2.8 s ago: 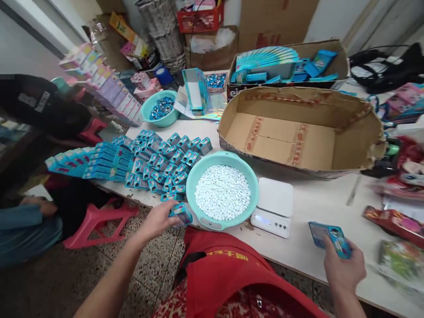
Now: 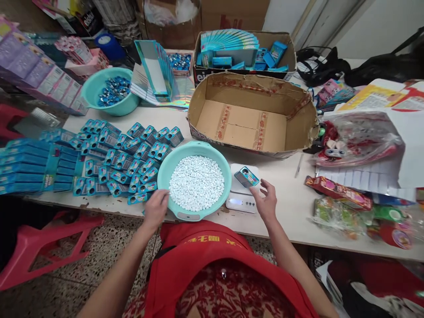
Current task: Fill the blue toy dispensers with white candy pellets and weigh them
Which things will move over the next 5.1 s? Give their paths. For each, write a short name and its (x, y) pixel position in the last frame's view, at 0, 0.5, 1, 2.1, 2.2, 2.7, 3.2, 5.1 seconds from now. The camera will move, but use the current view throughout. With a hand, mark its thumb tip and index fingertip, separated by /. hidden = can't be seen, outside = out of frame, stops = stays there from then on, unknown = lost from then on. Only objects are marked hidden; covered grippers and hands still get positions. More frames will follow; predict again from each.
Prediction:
blue toy dispenser: hidden (150, 207) (150, 207) (150, 207) (150, 207) (150, 207) (139, 198) hidden
blue toy dispenser: (246, 178) (250, 176) (203, 185) (213, 192) (205, 199) (120, 220) (127, 204) hidden
bunch of blue toy dispensers: (125, 159) (125, 159) (125, 159) (125, 159) (125, 159) (125, 159) (120, 170) (131, 136)
left hand: (168, 194)/(171, 192) (190, 172)/(191, 177) (184, 158)/(191, 171) (195, 193)/(198, 174) (195, 206)/(201, 188) (122, 222)/(115, 217) (121, 206)/(91, 197) (171, 130)/(174, 122)
right hand: (252, 188)/(261, 180) (247, 179)/(253, 174) (201, 190)/(204, 181) (210, 197)/(213, 188) (204, 204)/(206, 193) (161, 236)/(165, 212) (142, 206)/(159, 179) (145, 139)/(159, 136)

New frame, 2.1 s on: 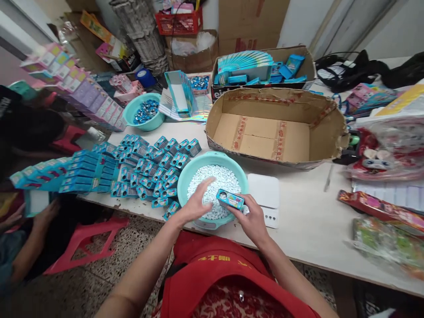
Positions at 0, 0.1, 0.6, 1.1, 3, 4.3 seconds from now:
blue toy dispenser: (171, 210) (171, 210) (171, 210) (162, 201) hidden hidden
blue toy dispenser: (230, 200) (222, 206) (145, 220) (150, 207) hidden hidden
bunch of blue toy dispensers: (152, 168) (152, 168) (152, 168) (145, 176) (155, 145) (201, 147)
left hand: (212, 200)/(215, 182) (212, 212)/(218, 195) (147, 222)/(142, 217) (146, 208)/(124, 198) (191, 140)/(194, 134) unknown
right hand: (226, 205)/(230, 196) (221, 210)/(223, 201) (179, 240)/(183, 217) (163, 210)/(179, 185) (168, 149)/(180, 146) (291, 246)/(284, 250)

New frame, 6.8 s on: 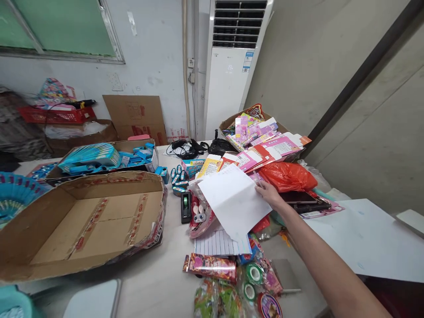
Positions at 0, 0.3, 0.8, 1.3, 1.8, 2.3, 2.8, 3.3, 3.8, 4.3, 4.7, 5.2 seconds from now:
white paper sheet: (233, 200) (238, 203) (186, 307) outside outside outside stops
slim pen: (258, 183) (273, 176) (229, 230) (186, 256) (181, 289) (166, 316) (169, 314) outside outside stops
right hand: (254, 186)/(257, 188) (264, 186)/(267, 188) (213, 259)/(228, 254) (189, 265)/(188, 270) (171, 286)/(170, 292) (151, 314)/(157, 313) (156, 306)/(159, 304) (152, 314)/(156, 307) (149, 317)/(152, 313) (149, 317)/(152, 314) outside outside

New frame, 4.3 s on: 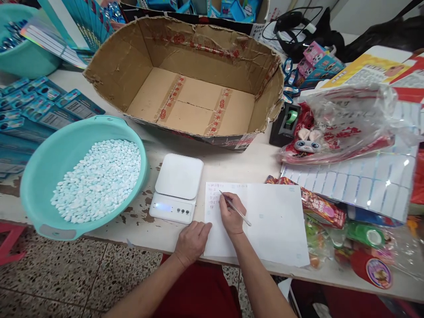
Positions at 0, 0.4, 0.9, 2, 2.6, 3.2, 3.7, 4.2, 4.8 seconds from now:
slim pen: (235, 208) (236, 208) (235, 207) (235, 208) (234, 207) (279, 235) (287, 274) (272, 279) (255, 285)
left hand: (206, 228)/(210, 224) (206, 229)/(211, 225) (207, 228)/(211, 225) (207, 228)/(211, 225) (206, 228)/(211, 225) (205, 245)/(204, 239) (226, 272)/(218, 247) (232, 275)/(225, 262) (228, 279)/(228, 279)
right hand: (223, 197)/(223, 195) (222, 197)/(221, 199) (221, 197)/(220, 198) (222, 198)/(220, 200) (223, 199)/(221, 200) (252, 221)/(253, 217) (257, 269)/(250, 258) (241, 278)/(235, 267) (236, 288)/(230, 278)

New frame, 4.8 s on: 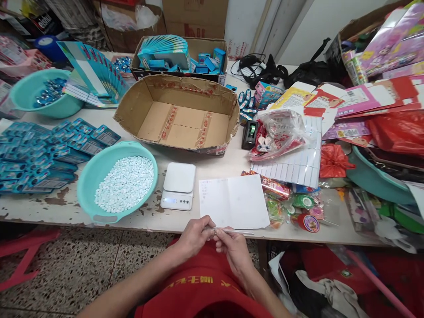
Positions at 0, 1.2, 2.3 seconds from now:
white paper sheet: (233, 202) (232, 204) (349, 127)
slim pen: (229, 231) (222, 174) outside
left hand: (214, 230)/(214, 232) (200, 224)/(198, 222) (197, 222)/(192, 223)
right hand: (216, 229)/(215, 231) (221, 170)/(228, 175) (395, 115)/(402, 119)

